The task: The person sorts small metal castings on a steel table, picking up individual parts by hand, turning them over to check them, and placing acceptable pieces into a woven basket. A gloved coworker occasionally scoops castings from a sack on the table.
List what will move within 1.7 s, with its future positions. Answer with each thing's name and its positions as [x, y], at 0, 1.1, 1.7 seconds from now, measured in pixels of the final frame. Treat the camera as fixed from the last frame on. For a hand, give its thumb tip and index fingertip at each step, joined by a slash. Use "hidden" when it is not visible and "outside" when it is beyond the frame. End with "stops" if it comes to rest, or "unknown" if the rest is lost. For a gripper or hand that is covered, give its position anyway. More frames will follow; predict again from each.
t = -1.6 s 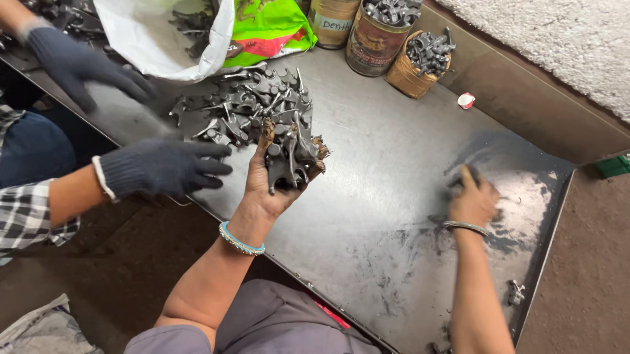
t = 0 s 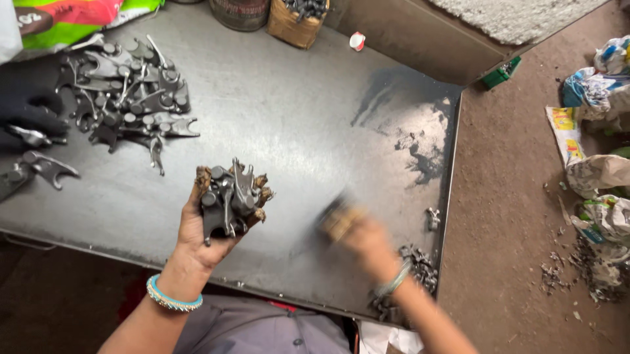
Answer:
bunch of fork-shaped metal castings: [229, 200] [215, 196] [221, 192]
dark wiping rag: [333, 216] [413, 84] [433, 89]
left hand: [198, 178]/[238, 169] [185, 179]/[216, 175] [190, 174]/[221, 169]
right hand: [355, 236]/[330, 221] [408, 94]/[403, 67] [434, 99]/[433, 84]

